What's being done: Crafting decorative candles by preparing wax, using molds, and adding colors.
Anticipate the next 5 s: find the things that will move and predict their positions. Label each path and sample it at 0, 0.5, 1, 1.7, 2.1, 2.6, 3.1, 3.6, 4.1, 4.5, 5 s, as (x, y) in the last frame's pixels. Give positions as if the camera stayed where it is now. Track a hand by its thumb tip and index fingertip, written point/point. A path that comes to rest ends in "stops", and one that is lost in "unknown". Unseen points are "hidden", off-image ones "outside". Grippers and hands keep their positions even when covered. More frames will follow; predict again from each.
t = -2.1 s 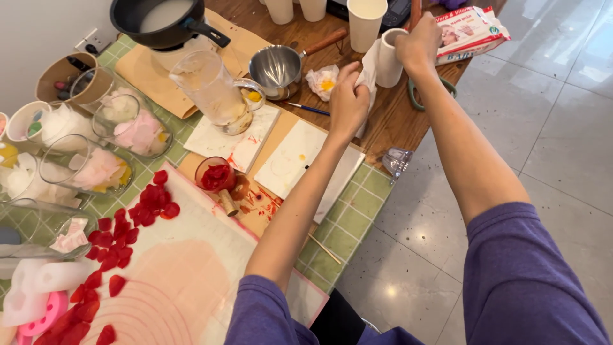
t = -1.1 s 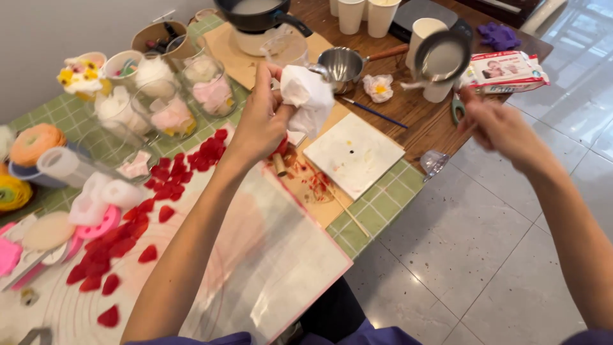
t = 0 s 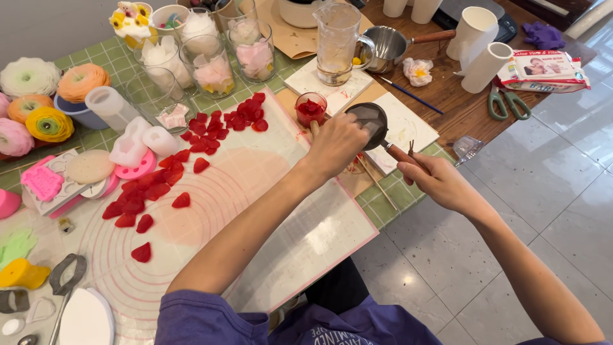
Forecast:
small metal saucepan with wooden handle: (368, 125) (367, 119) (362, 124) (371, 118) (376, 116) (373, 114) (383, 114) (392, 110) (386, 106) (375, 111) (377, 114)
white paper tissue: hidden hidden hidden (340, 118) (351, 109) (358, 113) (365, 117) (373, 121) (363, 114) hidden hidden
left hand: (357, 137)/(358, 137) (359, 134)/(360, 134) (355, 138)/(357, 140) (340, 123)/(343, 103) (345, 122)/(355, 115) (372, 128)/(372, 129) (374, 125)/(384, 125) (359, 128)/(369, 117) (345, 117)/(355, 111) (368, 122)/(368, 119) (372, 127)/(376, 122)
right hand: (402, 166)/(409, 180) (401, 163)/(412, 179) (397, 164)/(409, 178) (403, 160)/(412, 176) (405, 159)/(414, 172) (401, 162)/(413, 175) (405, 162)/(416, 174) (411, 157)/(417, 174) (406, 156)/(409, 172) (400, 163)/(406, 176) (400, 164)/(408, 175)

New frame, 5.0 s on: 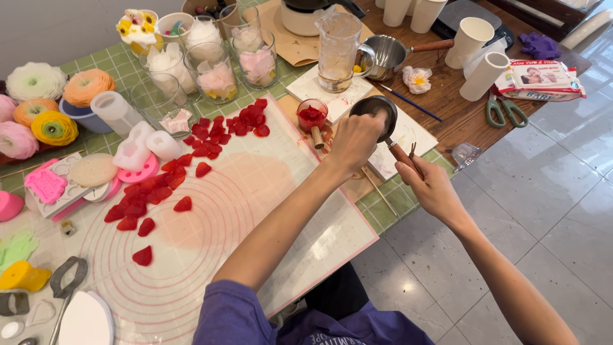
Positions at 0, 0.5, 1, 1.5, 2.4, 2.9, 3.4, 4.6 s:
small metal saucepan with wooden handle: (376, 117) (377, 112) (383, 113) (381, 120) (379, 115) (372, 118) (332, 122) (302, 125)
left hand: (371, 130)/(376, 125) (370, 131)/(374, 130) (372, 123)/(372, 126) (380, 130)/(385, 122) (370, 128)/(370, 126) (367, 129)/(365, 132) (326, 140)/(329, 139) (307, 144)/(317, 137)
right hand: (400, 166)/(407, 177) (403, 162)/(410, 178) (405, 161)/(412, 176) (403, 166)/(410, 180) (399, 166)/(406, 180) (395, 169)/(401, 181) (359, 167)/(363, 179) (334, 166)/(342, 177)

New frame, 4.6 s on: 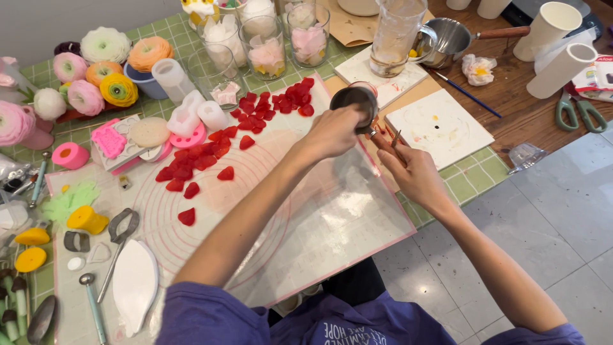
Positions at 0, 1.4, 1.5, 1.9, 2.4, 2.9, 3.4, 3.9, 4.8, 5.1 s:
small metal saucepan with wooden handle: (354, 107) (390, 108) (399, 104) (405, 97) (419, 99) (429, 93) (437, 91) (438, 96) (426, 102) (440, 99)
white paper tissue: hidden (385, 112) (371, 121) (383, 106) (376, 92) (405, 129) (408, 127) (409, 80) (406, 89) (381, 125)
left hand: (356, 127)/(368, 121) (368, 126)/(381, 117) (363, 128)/(373, 125) (376, 117)/(386, 108) (371, 101)/(379, 84) (399, 139)/(414, 127) (409, 133)/(412, 128) (409, 88)/(413, 82) (407, 98)/(411, 87) (385, 133)/(388, 128)
right hand: (382, 152)/(388, 165) (412, 158)/(419, 171) (413, 159)/(419, 173) (419, 152)/(426, 165) (451, 148)/(447, 170) (461, 141)/(459, 163) (472, 142)/(472, 165) (478, 142)/(481, 169) (462, 146)/(462, 172) (463, 153)/(460, 177)

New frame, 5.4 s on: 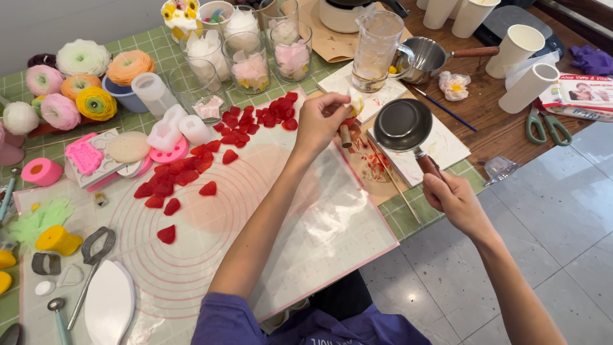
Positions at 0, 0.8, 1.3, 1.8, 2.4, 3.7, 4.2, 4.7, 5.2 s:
small metal saucepan with wooden handle: (402, 125) (416, 120) (421, 126) (392, 125) (560, 110) (419, 113) hidden hidden hidden
white paper tissue: (353, 106) (365, 145) (378, 122) (397, 142) (429, 93) hidden hidden hidden hidden
left hand: (348, 106)/(351, 101) (358, 143)/(360, 138) (368, 120)/(373, 115) (393, 138)/(398, 131) (420, 97)/(428, 94) (322, 167)/(316, 164) outside outside (15, 191)/(16, 182)
right hand: (432, 175)/(437, 198) (437, 175)/(444, 190) (442, 175)/(438, 195) (410, 177)/(416, 183) (544, 156)/(530, 174) (448, 128)/(440, 135) unknown

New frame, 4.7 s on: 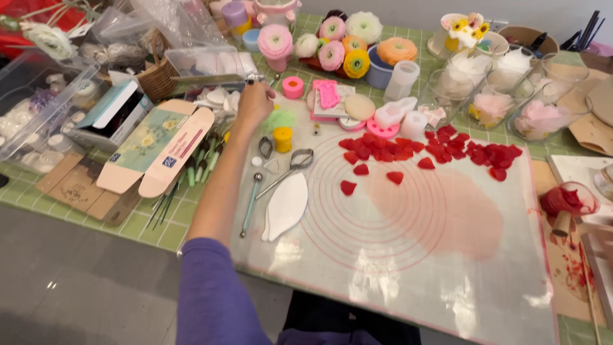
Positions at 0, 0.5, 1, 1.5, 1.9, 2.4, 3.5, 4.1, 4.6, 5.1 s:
tall yellow silicone mold: (283, 139) (283, 139) (283, 139) (283, 139) (283, 139) (283, 139) (283, 139) (283, 139) (271, 130) (228, 158)
left hand: (268, 100)/(272, 95) (272, 100)/(275, 95) (292, 99)/(282, 70) (294, 98)/(285, 68) (294, 98)/(283, 66) (295, 96)/(283, 64) (296, 85)/(281, 60) (288, 105)/(282, 86) (279, 139)/(275, 117) (237, 168)/(230, 149)
right hand: (550, 230)/(550, 221) (395, 198)/(393, 198) (405, 220)/(406, 229) (407, 221)/(408, 229) (408, 220)/(407, 228) (409, 219)/(409, 229) (408, 216)/(408, 226) (405, 211)/(406, 222) stops

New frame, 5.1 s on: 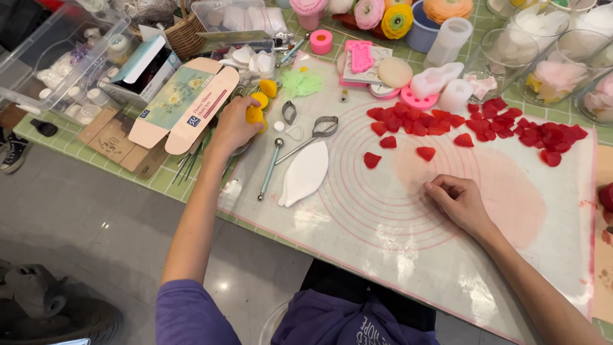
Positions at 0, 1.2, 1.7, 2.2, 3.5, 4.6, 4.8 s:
large metal spoon: (233, 159) (233, 159) (223, 163) (211, 140) outside outside outside
tiny yellow dye bottle: (344, 95) (246, 156) (250, 165) (250, 165) (250, 165) hidden hidden
left hand: (262, 127)/(256, 107) (242, 161)/(244, 149) (228, 170)/(218, 163) (233, 147)/(221, 135) outside outside outside
right hand: (429, 187)/(428, 197) (429, 188)/(428, 198) (427, 188)/(426, 198) (424, 190)/(424, 199) outside/(603, 343) outside outside

